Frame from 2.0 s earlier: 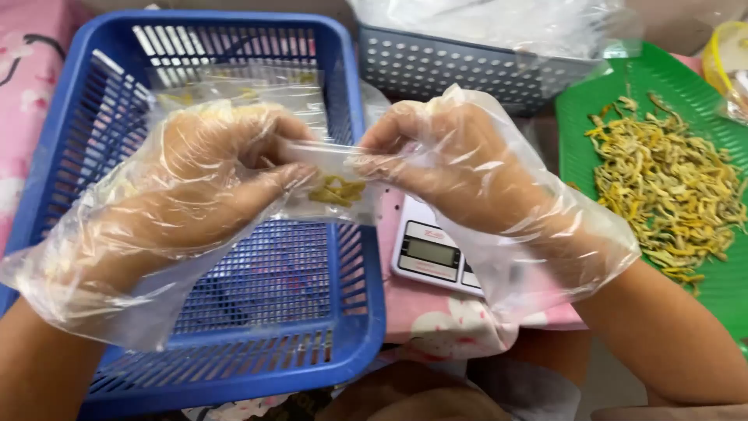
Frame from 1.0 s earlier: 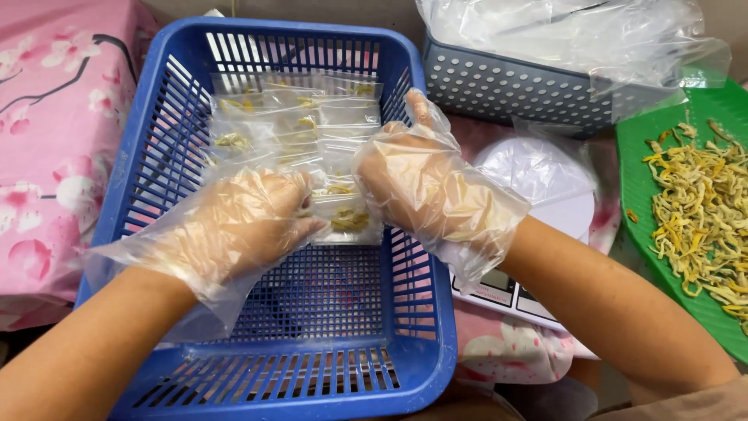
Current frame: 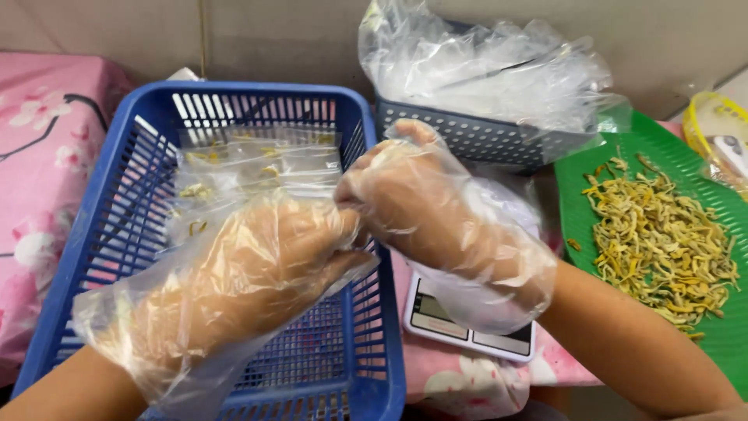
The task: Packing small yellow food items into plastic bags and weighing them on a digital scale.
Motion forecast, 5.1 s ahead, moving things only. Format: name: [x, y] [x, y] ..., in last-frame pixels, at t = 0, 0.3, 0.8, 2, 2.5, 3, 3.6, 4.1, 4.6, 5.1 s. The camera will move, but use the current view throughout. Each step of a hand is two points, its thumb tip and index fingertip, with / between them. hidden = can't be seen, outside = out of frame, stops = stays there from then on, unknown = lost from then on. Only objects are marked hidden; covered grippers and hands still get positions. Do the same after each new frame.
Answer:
long clear plastic bag: hidden hidden [539, 88] [673, 88] [699, 148] [720, 224] [688, 270] [659, 265] [667, 237] [679, 237]
left hand: [367, 258]/[346, 246] [427, 228]/[405, 223] [505, 143]/[483, 136] [540, 143]/[550, 81] [545, 159]/[562, 90] [657, 259]/[698, 198] outside [673, 277]/[688, 247] [657, 240]/[657, 238] [650, 235]/[649, 234]
right hand: [371, 212]/[356, 216] [550, 74]/[552, 81] [529, 103]/[534, 104] outside outside/[744, 237] outside outside [735, 265]/outside [747, 290]/outside outside

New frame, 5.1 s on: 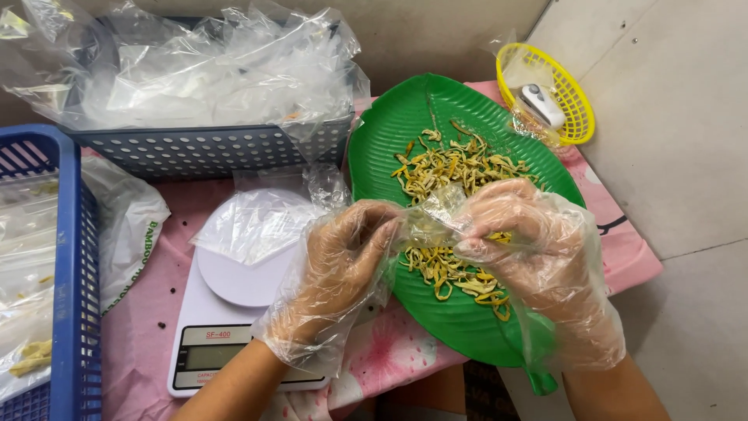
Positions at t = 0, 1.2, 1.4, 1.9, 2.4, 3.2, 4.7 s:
pinch of yellow food strips: hidden hidden hidden [462, 214] [453, 207] [438, 209] [423, 227]
left hand: [394, 223]/[401, 221] [425, 241]/[422, 210] [424, 242]/[421, 209] [429, 248]/[422, 213] [428, 249]/[424, 215] [426, 247]/[419, 212] [428, 245]/[419, 208]
right hand: [462, 238]/[469, 241] [482, 195]/[481, 195] [448, 251]/[451, 215] [459, 222]/[460, 215] [473, 200]/[470, 190] [481, 199]/[433, 192] [430, 232]/[424, 216]

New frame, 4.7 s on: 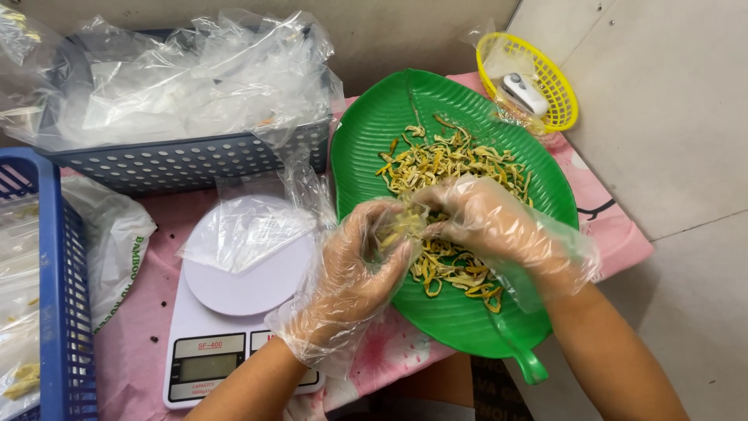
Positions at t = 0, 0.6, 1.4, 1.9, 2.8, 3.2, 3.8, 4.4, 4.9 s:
long clear plastic bag: [388, 230] [385, 228] [381, 228] [369, 235] [363, 226] [363, 226] [375, 227] [381, 233] [371, 236]
pinch of yellow food strips: [407, 222] [410, 213] [416, 213] [409, 219] [388, 219] [386, 224] [418, 204] [404, 227] [381, 228]
left hand: [410, 240]/[399, 204] [409, 239]/[396, 203] [410, 240]/[402, 193] [404, 234]/[406, 228] [397, 216]/[396, 212] [393, 213]/[392, 212] [404, 227]/[403, 198] [416, 240]/[413, 213] [414, 236]/[413, 213]
right hand: [414, 227]/[407, 211] [429, 207]/[425, 202] [428, 206]/[426, 199] [427, 211]/[425, 205] [412, 219]/[411, 213] [400, 243]/[403, 231] [436, 210]/[431, 200] [418, 220]/[404, 213] [394, 218]/[393, 207]

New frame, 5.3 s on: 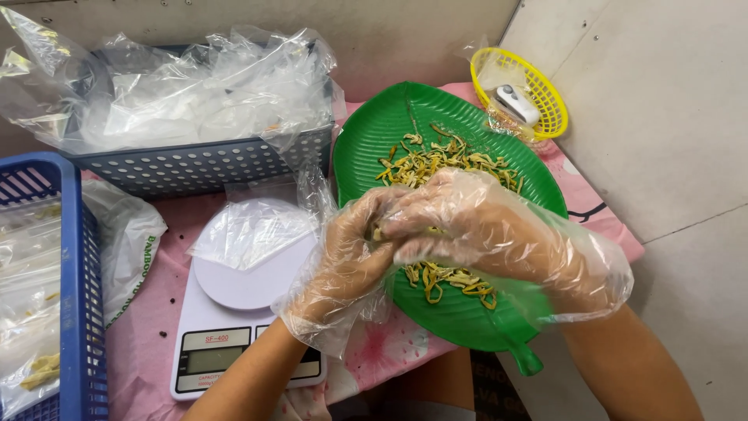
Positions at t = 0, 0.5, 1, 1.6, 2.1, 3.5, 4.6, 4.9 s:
long clear plastic bag: [374, 234] [414, 224] [443, 205] [425, 234] [427, 212] [413, 209] [438, 211] [403, 231]
pinch of yellow food strips: [379, 233] [467, 178] [539, 141] [460, 184] [477, 174] [438, 193] [438, 224] [435, 231]
left hand: [417, 228]/[413, 200] [415, 249]/[405, 250] [379, 248]/[386, 231] [449, 200]/[435, 207] [416, 242]/[429, 206] [431, 232]/[451, 210] [418, 264]/[453, 245] [434, 200]/[455, 201]
right hand: [400, 252]/[393, 231] [493, 158]/[487, 152] [577, 102]/[560, 102] [475, 137]/[473, 145] [513, 142]/[520, 133] [527, 89]/[526, 44] [472, 128]/[464, 128] [428, 151]/[420, 162]

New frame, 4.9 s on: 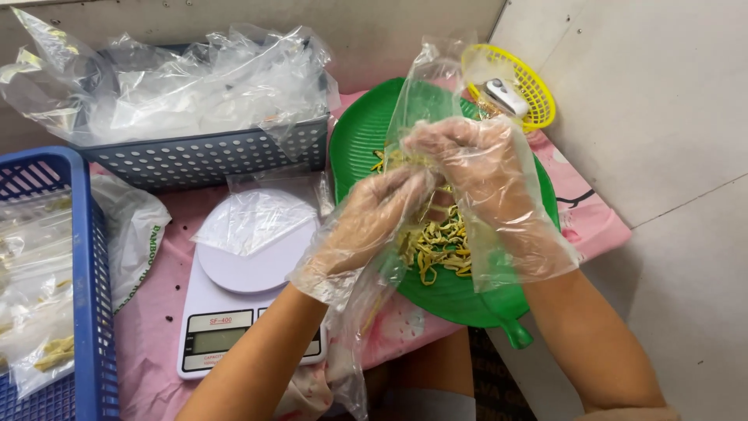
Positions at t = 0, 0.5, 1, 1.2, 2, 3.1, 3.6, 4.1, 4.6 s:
long clear plastic bag: [397, 210] [420, 179] [428, 171] [421, 166] [442, 186] [409, 191] [409, 177] [433, 177] [405, 188]
pinch of yellow food strips: [427, 207] [423, 219] [407, 234] [382, 275] hidden [411, 246] [401, 239] [407, 239] [408, 270]
left hand: [426, 180]/[446, 183] [423, 121]/[459, 95] [425, 84]/[476, 73] [433, 66]/[475, 59] [445, 234]/[427, 194] [419, 208]/[413, 171] [392, 179]/[401, 168] [422, 179]/[417, 164] [376, 112]/[386, 112]
right hand: [418, 132]/[412, 145] [435, 164]/[429, 160] [469, 166]/[432, 173] [404, 206]/[379, 209] [474, 121]/[452, 111] [420, 223]/[425, 220] [416, 218]/[416, 219] [405, 234]/[401, 223] [416, 247]/[405, 231]

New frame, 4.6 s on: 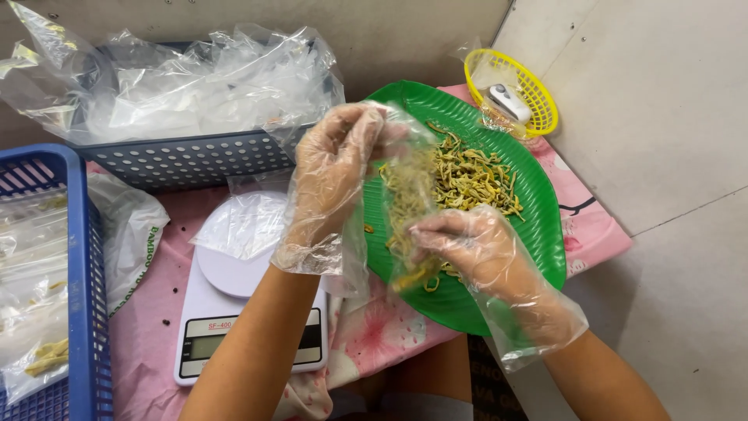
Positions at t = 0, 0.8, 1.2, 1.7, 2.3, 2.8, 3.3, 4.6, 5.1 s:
long clear plastic bag: [409, 193] [403, 198] [414, 206] [431, 171] [420, 163] [402, 200] [388, 204] [380, 202] [376, 207]
pinch of yellow food strips: [411, 276] [434, 281] [426, 281] [429, 285] [427, 287] hidden hidden hidden hidden
left hand: [382, 116]/[392, 116] [366, 121]/[356, 119] [399, 133]/[405, 126] [398, 158]/[410, 167] [404, 163]/[418, 179] [403, 192]/[405, 181] [388, 188]/[377, 194] [363, 170]/[364, 195] [361, 160]/[371, 172]
right hand: [419, 252]/[408, 236] [423, 242]/[431, 250] [426, 231]/[408, 205] [430, 125]/[448, 129] [438, 106]/[418, 90] [370, 142]/[366, 138] [390, 93]/[364, 140] [387, 86]/[367, 89] [375, 136]/[357, 115]

